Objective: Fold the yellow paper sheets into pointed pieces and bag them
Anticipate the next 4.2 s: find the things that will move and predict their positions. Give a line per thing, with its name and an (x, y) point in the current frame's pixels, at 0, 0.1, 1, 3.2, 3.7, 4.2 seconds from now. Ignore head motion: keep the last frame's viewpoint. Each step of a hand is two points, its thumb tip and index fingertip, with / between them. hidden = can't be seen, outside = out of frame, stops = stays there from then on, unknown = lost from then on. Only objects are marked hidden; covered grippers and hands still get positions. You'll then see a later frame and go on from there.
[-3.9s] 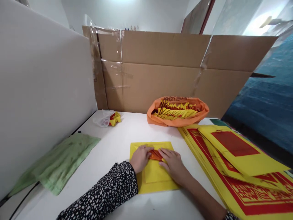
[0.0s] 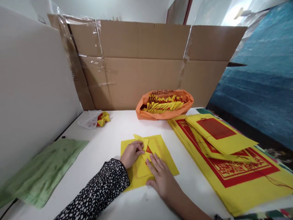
yellow paper sheet with orange patch: (145, 150) (146, 150) (143, 147) (145, 147) (146, 164) (146, 161)
left hand: (144, 151)/(143, 154) (144, 151)/(143, 154) (138, 147)/(133, 137) (148, 155)/(146, 155) (141, 160)/(150, 154) (145, 169)/(151, 155)
right hand: (148, 182)/(146, 160) (148, 182)/(145, 161) (146, 159)/(145, 150) unknown

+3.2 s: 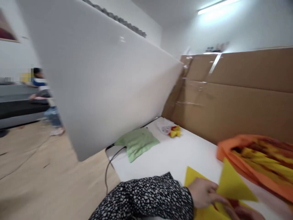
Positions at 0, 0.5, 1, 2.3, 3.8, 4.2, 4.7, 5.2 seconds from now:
yellow paper sheet with orange patch: (229, 193) (227, 216) (227, 212) (233, 206) (227, 186) (229, 185) (264, 156) (289, 156)
stack of yellow paper sheets: (204, 199) (204, 199) (204, 199) (204, 199) (204, 199) (204, 199) (204, 199) (217, 212)
left hand: (232, 207)/(224, 203) (216, 201)/(235, 210) (217, 218)/(235, 213) (221, 198)/(218, 196) (224, 172)/(221, 182) (238, 198)/(228, 182) (214, 171)/(213, 164) (215, 210)/(221, 190)

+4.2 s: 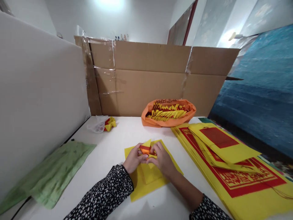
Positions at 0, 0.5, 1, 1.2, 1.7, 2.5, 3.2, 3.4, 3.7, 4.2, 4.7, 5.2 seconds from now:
yellow paper sheet with orange patch: (147, 150) (156, 119) (165, 112) (167, 110) (170, 110) stops
stack of yellow paper sheets: (151, 168) (151, 168) (153, 166) (153, 167) (150, 163) (151, 163) (152, 176) stops
left hand: (151, 155)/(147, 148) (141, 146)/(140, 141) (150, 170)/(149, 154) (150, 170)/(149, 154) (157, 198)/(158, 166) (152, 187)/(159, 173) (146, 193)/(158, 174) (142, 195)/(154, 176) (141, 190)/(154, 178) (136, 169)/(144, 162) (152, 172)/(156, 161) (152, 168)/(156, 158)
right hand: (149, 156)/(152, 154) (158, 116)/(155, 116) unknown

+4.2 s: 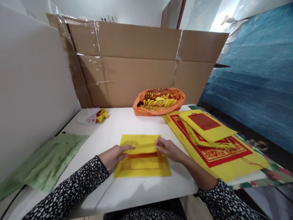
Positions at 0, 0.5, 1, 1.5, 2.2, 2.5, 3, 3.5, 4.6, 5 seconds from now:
yellow paper sheet with orange patch: (143, 150) (144, 146) (143, 146) (143, 145) (143, 147) (143, 147) (144, 145) (142, 142) stops
left hand: (127, 154)/(135, 147) (142, 156)/(146, 146) (143, 152)/(146, 144) (142, 151)/(146, 143) (138, 166)/(141, 148) (126, 151)/(132, 145) (133, 162)/(136, 159) (126, 151)/(129, 142) (135, 163)/(140, 153) (135, 163)/(141, 153)
right hand: (156, 147)/(157, 148) (153, 138)/(153, 139) (152, 136)/(153, 138) (152, 135)/(153, 137) (149, 172)/(148, 152) (156, 159)/(155, 143) (144, 157)/(138, 154) (141, 148)/(137, 144) (141, 148)/(136, 146) (142, 148)/(136, 146)

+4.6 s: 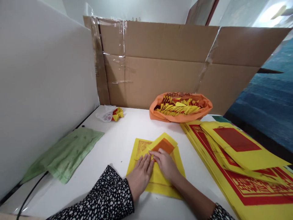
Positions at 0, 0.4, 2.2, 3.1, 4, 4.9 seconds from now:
yellow paper sheet with orange patch: (158, 149) (158, 149) (161, 155) (160, 150) (155, 142) (155, 146)
left hand: (147, 170)/(153, 160) (147, 170)/(154, 160) (160, 168)/(161, 162) (144, 168)/(152, 157) (155, 170)/(171, 172) (140, 146)/(142, 142)
right hand: (155, 155)/(149, 151) (156, 155)/(149, 151) outside (153, 186)/(152, 163) (165, 154)/(158, 145) (151, 150)/(152, 151)

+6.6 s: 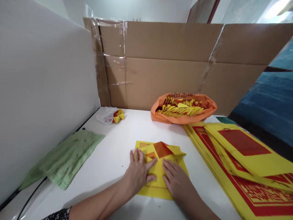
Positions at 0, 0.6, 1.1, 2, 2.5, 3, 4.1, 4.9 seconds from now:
left hand: (157, 177)/(156, 158) (154, 155)/(161, 143) (158, 162)/(161, 161) (153, 150)/(158, 150) (154, 151)/(159, 150) (157, 152)/(160, 150) (161, 150)/(163, 153) (161, 156)/(159, 156)
right hand: (166, 173)/(161, 169) (169, 150)/(169, 147) (172, 161)/(167, 160) (165, 158)/(161, 152) (166, 159)/(161, 152) (162, 168)/(158, 152) (173, 166)/(163, 160) (167, 159)/(163, 157)

